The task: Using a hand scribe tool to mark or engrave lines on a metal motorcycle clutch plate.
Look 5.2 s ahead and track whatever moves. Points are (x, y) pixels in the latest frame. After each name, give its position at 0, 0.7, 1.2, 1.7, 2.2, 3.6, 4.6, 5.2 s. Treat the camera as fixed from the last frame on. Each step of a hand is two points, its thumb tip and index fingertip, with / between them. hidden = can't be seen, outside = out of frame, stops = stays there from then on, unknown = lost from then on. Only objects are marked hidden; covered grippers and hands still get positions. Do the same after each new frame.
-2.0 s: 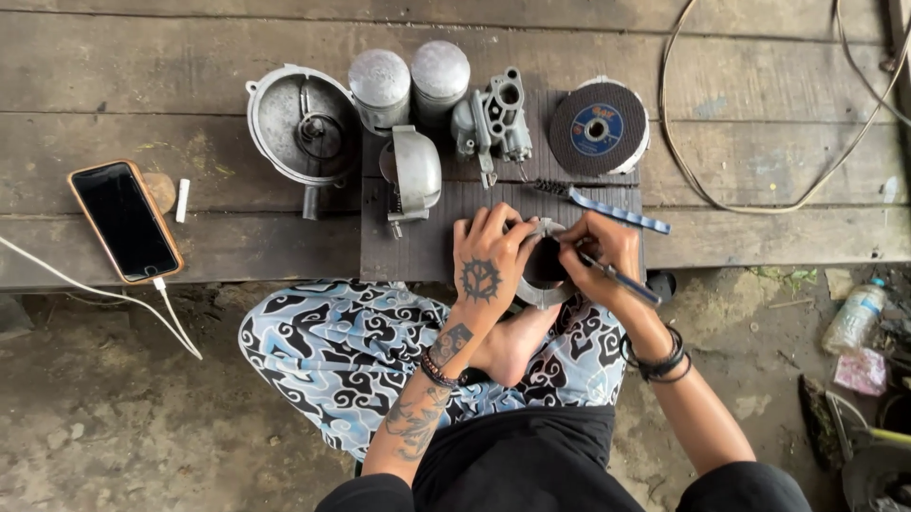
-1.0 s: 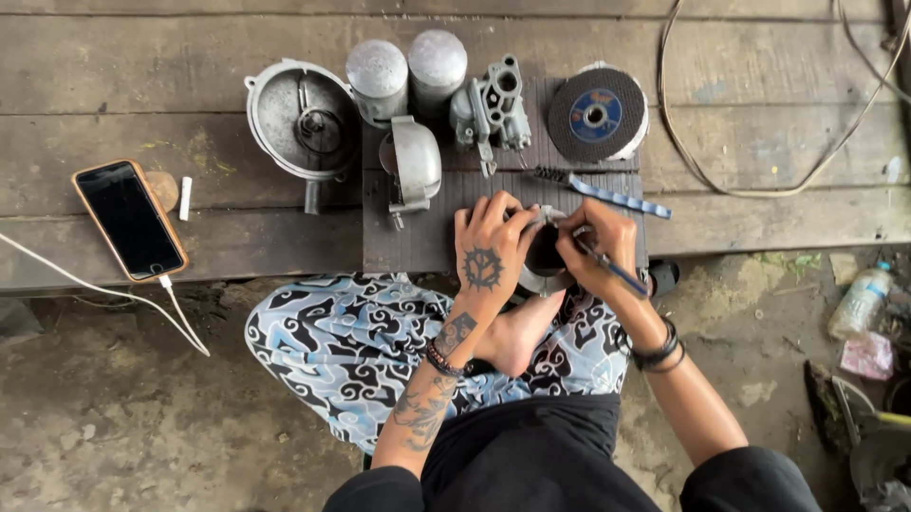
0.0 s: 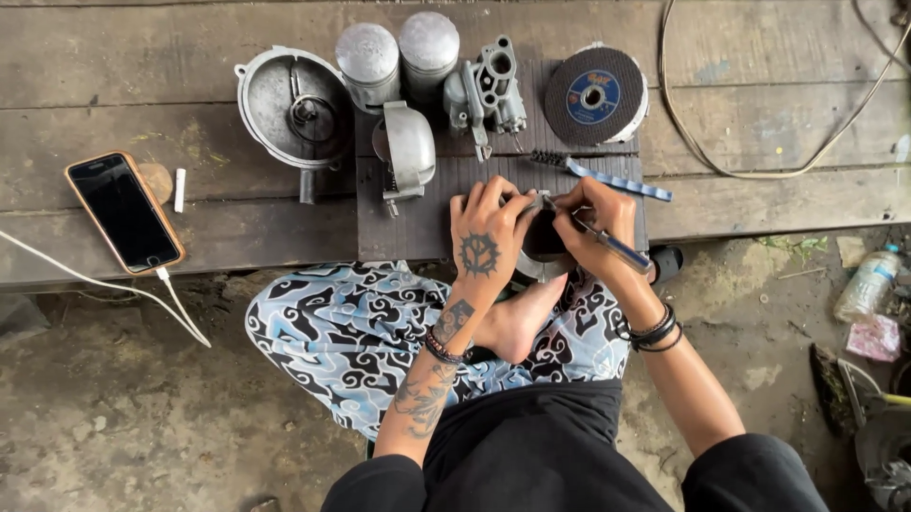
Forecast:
dark-handled metal scribe tool: (602, 238) (599, 249) (597, 249) (596, 237) (598, 239) (594, 240) (596, 256) (602, 256)

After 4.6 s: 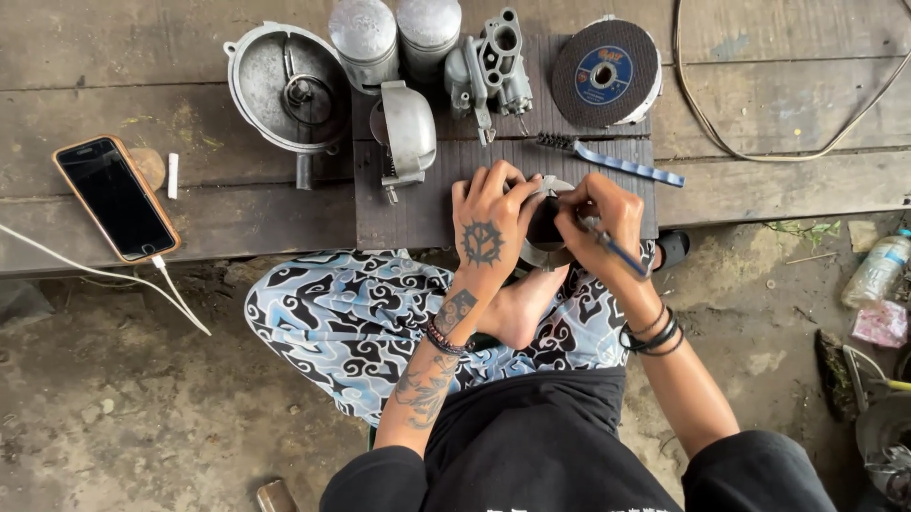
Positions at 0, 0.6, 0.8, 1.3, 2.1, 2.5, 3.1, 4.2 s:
dark-handled metal scribe tool: (606, 242) (613, 242) (670, 256) (693, 305) (633, 348) (648, 306) (612, 302) (601, 259)
left hand: (545, 183)/(534, 185) (547, 185)/(537, 185) (551, 187)/(540, 186) (552, 193)/(551, 186) (578, 272)/(581, 270) (550, 256)/(552, 261) (534, 237)/(535, 246) (533, 211)/(530, 201)
right hand: (569, 203)/(568, 203) (573, 211)/(574, 209) (618, 214)/(622, 216) (656, 258)/(658, 256) (570, 317)/(572, 282) (579, 277)/(564, 269) (559, 267)/(556, 260) (563, 221)/(562, 218)

